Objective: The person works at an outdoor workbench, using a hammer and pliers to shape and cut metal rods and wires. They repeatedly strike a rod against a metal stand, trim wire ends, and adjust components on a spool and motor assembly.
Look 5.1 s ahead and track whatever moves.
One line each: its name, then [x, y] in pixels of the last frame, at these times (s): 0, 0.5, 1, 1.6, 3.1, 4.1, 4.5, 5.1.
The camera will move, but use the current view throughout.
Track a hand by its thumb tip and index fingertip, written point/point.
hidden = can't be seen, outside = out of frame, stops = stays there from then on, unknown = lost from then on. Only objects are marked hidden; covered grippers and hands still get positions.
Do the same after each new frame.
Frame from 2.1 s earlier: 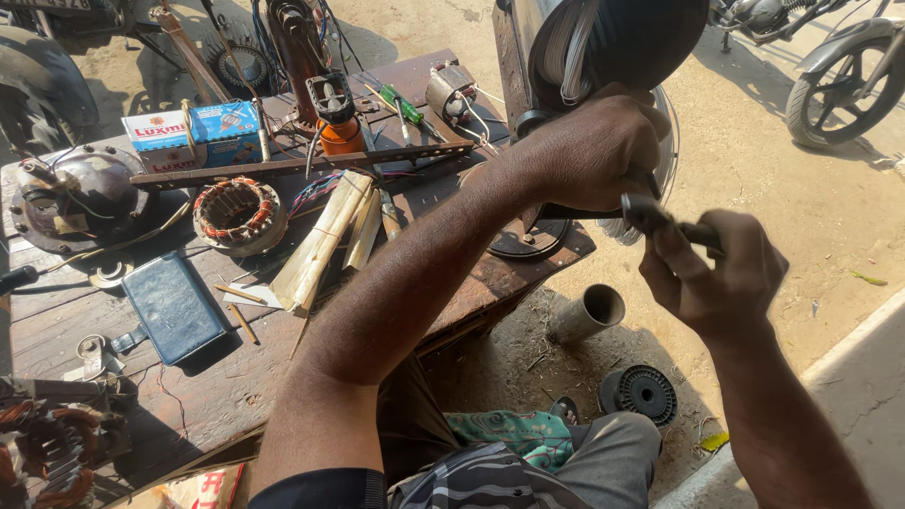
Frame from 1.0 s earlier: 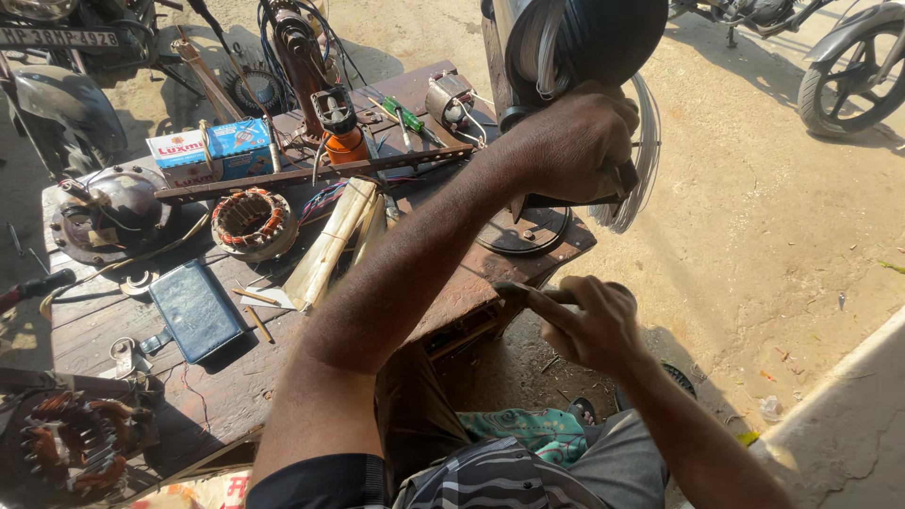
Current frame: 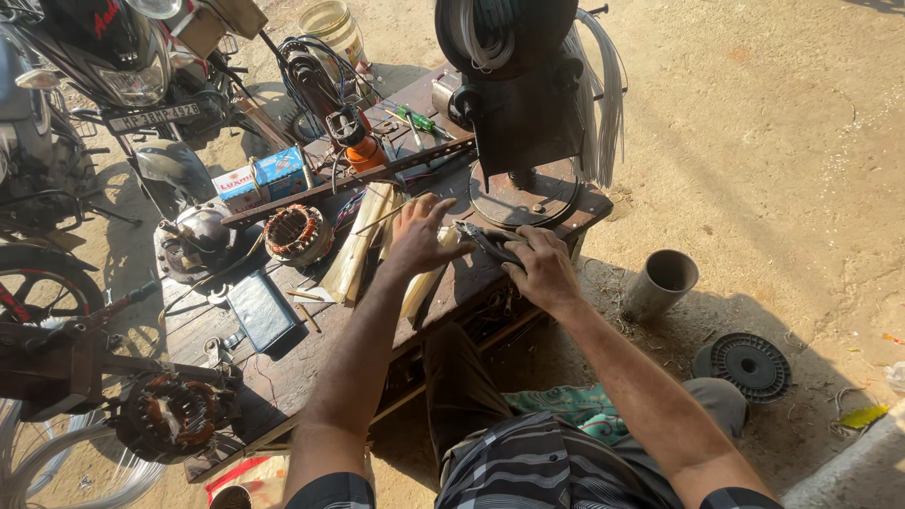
cylindrical motor stator with white windings on a swivel stand: [505, 31] [505, 31] [501, 20] [504, 31] [521, 25] [517, 8] [506, 5] [504, 13]
left hand: [465, 254]/[447, 204] [442, 172]/[431, 153] [477, 76]/[470, 66] [476, 90]/[472, 92] [505, 176]/[493, 138] [501, 75]/[499, 48] [492, 74]/[483, 62] [502, 82]/[487, 58]
right hand: [502, 268]/[505, 243] [539, 171]/[547, 156] [506, 96]/[504, 64] [508, 97]/[494, 46] outside [552, 40]/[559, 47] [535, 45]/[548, 49] [532, 47]/[540, 45]

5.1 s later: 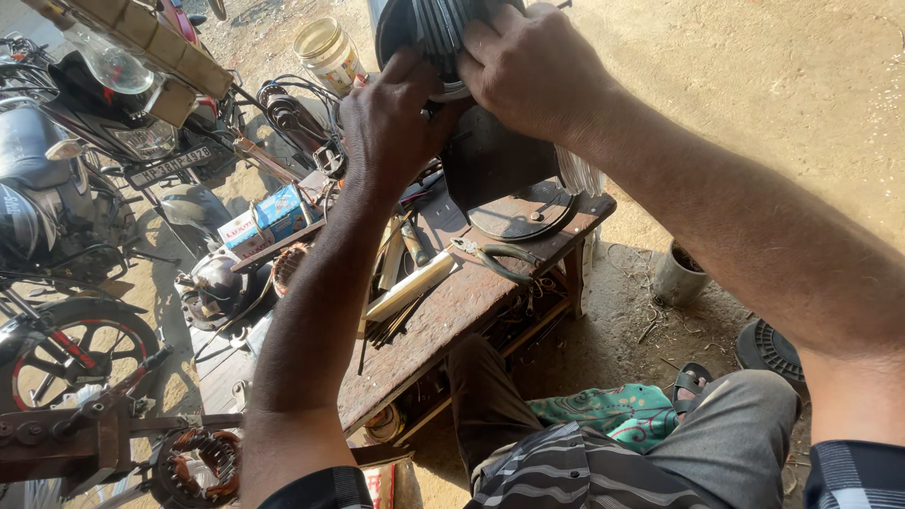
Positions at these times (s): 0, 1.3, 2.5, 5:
green-handled pliers: [492, 256] [492, 256] [478, 251] [604, 27]
left hand: [461, 105]/[438, 85] [461, 103]/[437, 93] [475, 194]/[399, 114] unknown
right hand: [483, 65]/[491, 60] [478, 64]/outside [496, 259]/[506, 255] [708, 6]/outside

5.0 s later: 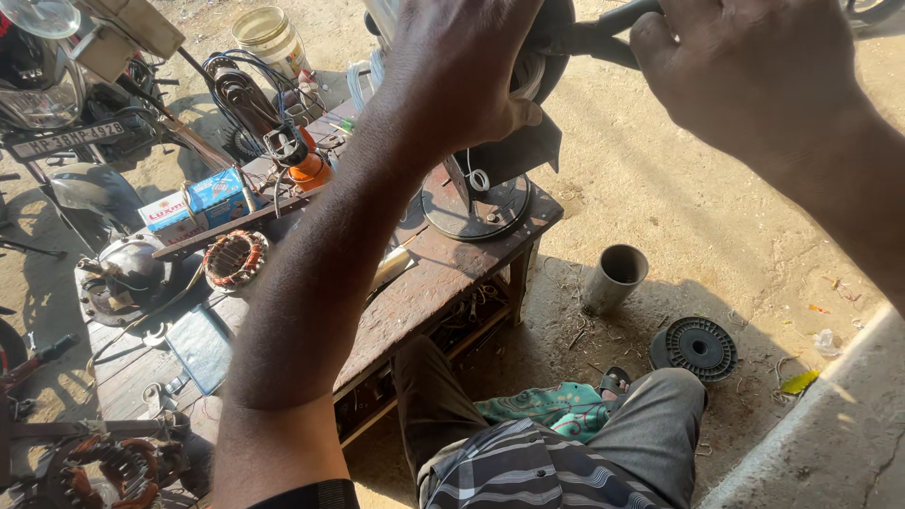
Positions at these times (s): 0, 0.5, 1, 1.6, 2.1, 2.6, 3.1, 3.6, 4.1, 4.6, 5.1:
green-handled pliers: [597, 37] [593, 41] [613, 58] [614, 84] [654, 182] [691, 273] [726, 357] [569, 261] [460, 244] [474, 247] [474, 247]
cylindrical motor stator with white windings on a swivel stand: hidden hidden [528, 42] [493, 31] [450, 42] [465, 47] [474, 48] [486, 49] [504, 50] [508, 46] [508, 43]
folded white insulation sheet: hidden hidden hidden [535, 103] [548, 133] [569, 146] [578, 261] [485, 215] [416, 222] stops
right hand: [678, 32]/[698, 29] [668, 38]/[702, 39] [721, 63]/[742, 75] [541, 97]/[555, 95] [420, 95]/[428, 88] [479, 122]/[484, 109] [636, 275]/[645, 259] [565, 288]/[571, 287] [459, 276]/[469, 248] [532, 131]/[545, 98] [483, 114]/[502, 103]

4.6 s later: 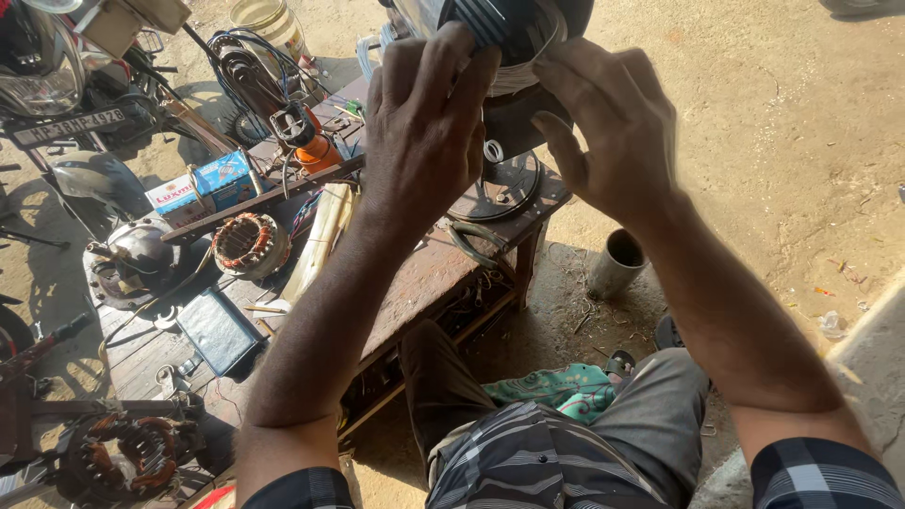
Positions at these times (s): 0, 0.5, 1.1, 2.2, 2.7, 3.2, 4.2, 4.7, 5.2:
cylindrical motor stator with white windings on a swivel stand: [512, 25] [511, 23] [508, 29] [508, 13] [508, 37] [505, 29] [497, 11] [496, 9] [492, 4]
short white wire piece: hidden hidden [475, 139] [508, 76] [518, 129] [477, 185] [426, 255] stops
left hand: [482, 92]/[494, 48] [481, 77]/[517, 26] [484, 85]/[509, 54] [491, 81]/[501, 63] [479, 93]/[510, 52] [498, 119]/[479, 73] [497, 109]/[489, 70] [485, 113]/[471, 83] [483, 107]/[468, 75]
right hand: [535, 117]/[549, 82] [484, 99]/[504, 86] [505, 132]/[506, 126] [521, 68]/[521, 74] [547, 146]/[542, 157] [427, 265]/[427, 243] [530, 84]/[530, 40] [517, 79]/[522, 56] [498, 81]/[507, 64]

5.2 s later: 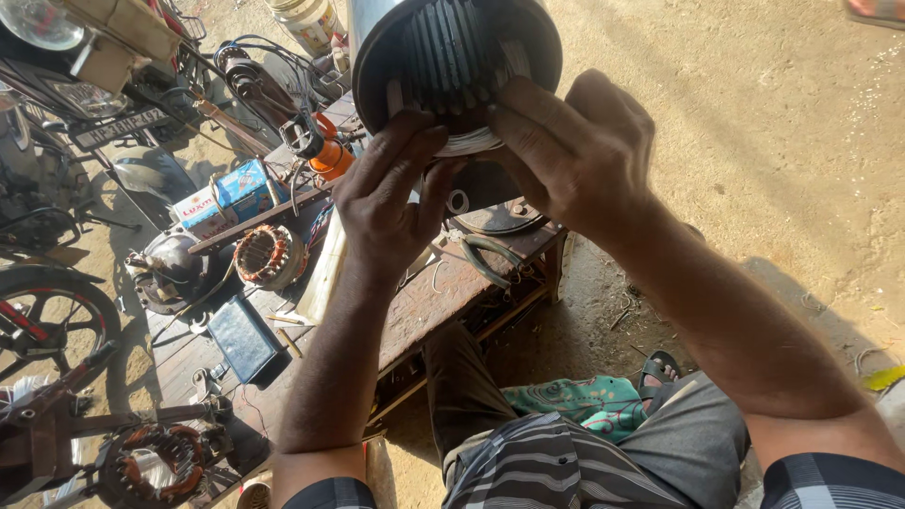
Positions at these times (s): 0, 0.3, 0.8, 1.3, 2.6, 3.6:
cylindrical motor stator with white windings on a swivel stand: [455, 59] [450, 62] [470, 52] [452, 81] hidden hidden
left hand: [462, 162]/[441, 131] [477, 188]/[444, 135] [477, 165]/[455, 141] [464, 174]/[450, 136] [329, 298]/[329, 299] [363, 245]/[368, 243]
right hand: [474, 139]/[484, 118] [486, 152]/[491, 131] [485, 129]/[505, 133] [484, 135]/[477, 112] [639, 274]/[641, 255] [570, 375]/[570, 354]

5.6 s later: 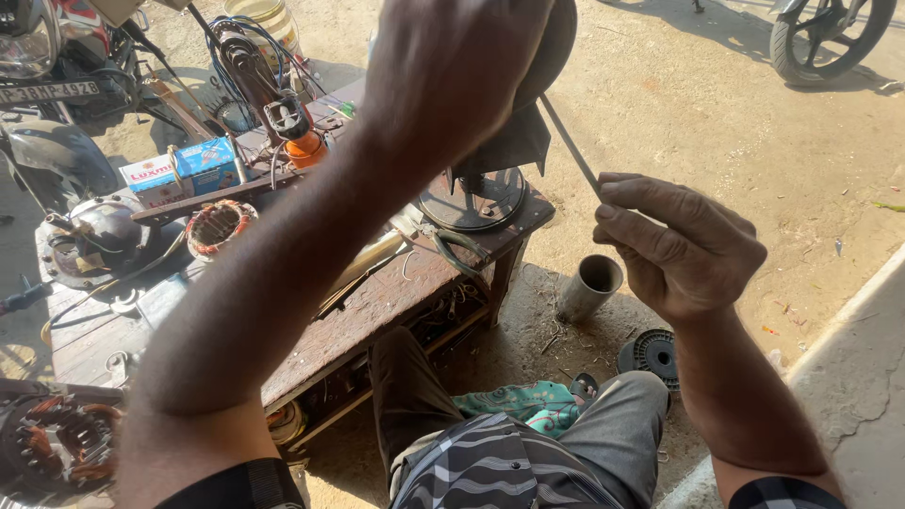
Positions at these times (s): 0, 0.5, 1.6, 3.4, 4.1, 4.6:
green-handled pliers: [454, 246] [454, 246] [454, 246] [454, 246] [504, 263] [478, 277]
cylindrical motor stator with white windings on a swivel stand: hidden [493, 44] [489, 48] hidden [501, 71] hidden
thin flat wedge stick: [570, 144] [554, 120] [495, 107] hidden hidden hidden
right hand: [592, 233]/[604, 214] [582, 173]/[592, 155] [520, 190]/[520, 179] [477, 248]/[495, 247] [513, 277]/[505, 278] [482, 272]/[480, 278]

